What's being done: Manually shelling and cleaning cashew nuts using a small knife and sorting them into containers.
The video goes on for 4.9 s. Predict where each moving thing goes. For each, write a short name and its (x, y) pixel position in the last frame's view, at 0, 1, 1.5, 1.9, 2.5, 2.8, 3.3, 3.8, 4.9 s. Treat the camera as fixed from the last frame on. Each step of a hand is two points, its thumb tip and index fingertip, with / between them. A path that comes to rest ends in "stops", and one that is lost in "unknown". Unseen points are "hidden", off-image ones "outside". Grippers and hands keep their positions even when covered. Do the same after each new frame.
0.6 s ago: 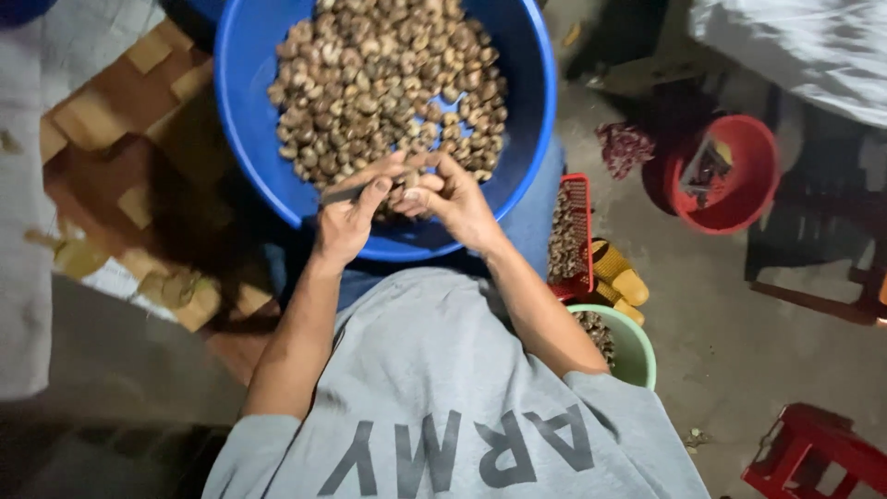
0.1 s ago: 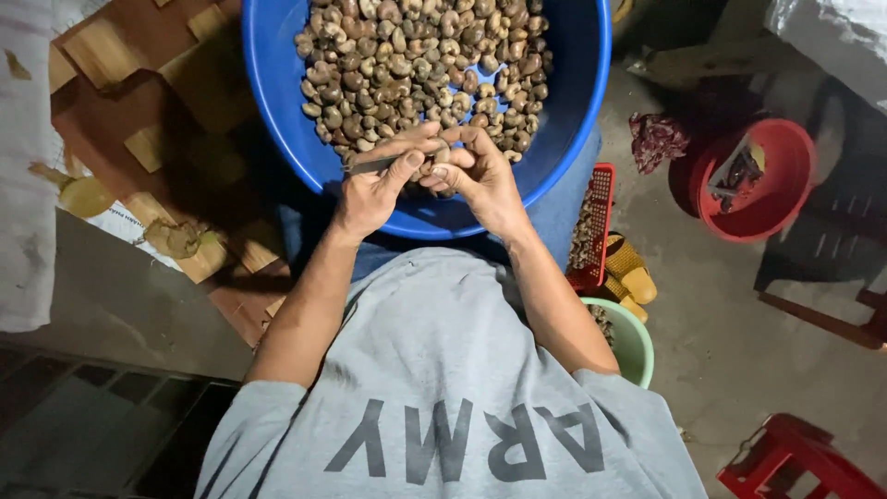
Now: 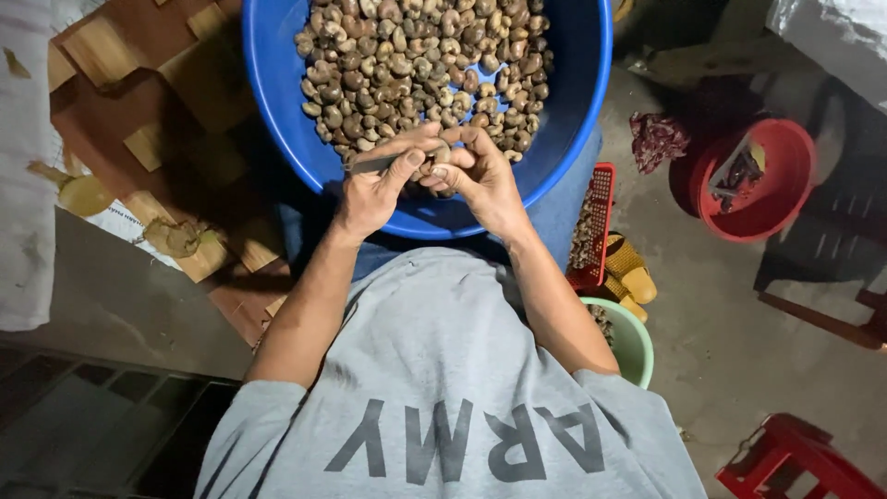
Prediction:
left hand: (411, 152)/(429, 138) (424, 156)/(434, 140) (416, 152)/(430, 135) (425, 151)/(438, 140) (427, 153)/(437, 145) (437, 158)/(447, 151) (436, 158)/(446, 151) (434, 155)/(446, 148) (427, 149)/(437, 141)
right hand: (438, 169)/(442, 135) (437, 168)/(445, 140) (450, 157)/(450, 141) (455, 154)/(454, 146) (446, 159)/(450, 122) (434, 168)/(449, 127) (451, 169)/(451, 125) (446, 168)/(444, 132) (442, 167)/(442, 134)

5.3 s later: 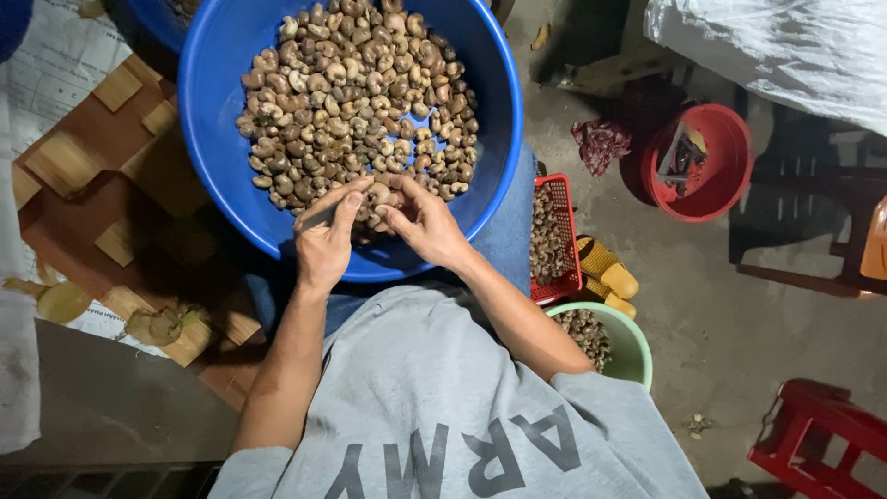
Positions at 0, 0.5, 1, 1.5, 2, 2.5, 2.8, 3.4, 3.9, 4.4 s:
cashew nut: (380, 194) (384, 196) (381, 195) (383, 207) (377, 195) (385, 190) (387, 189) (412, 183) hidden hidden
right hand: (383, 212)/(381, 188) (386, 208)/(380, 178) (386, 208)/(379, 180) (387, 207)/(379, 181) (381, 210)/(377, 181) (391, 200)/(386, 176) (391, 200)/(385, 178) (410, 184)/(408, 169) (570, 284)/(566, 283) (585, 267)/(596, 257)

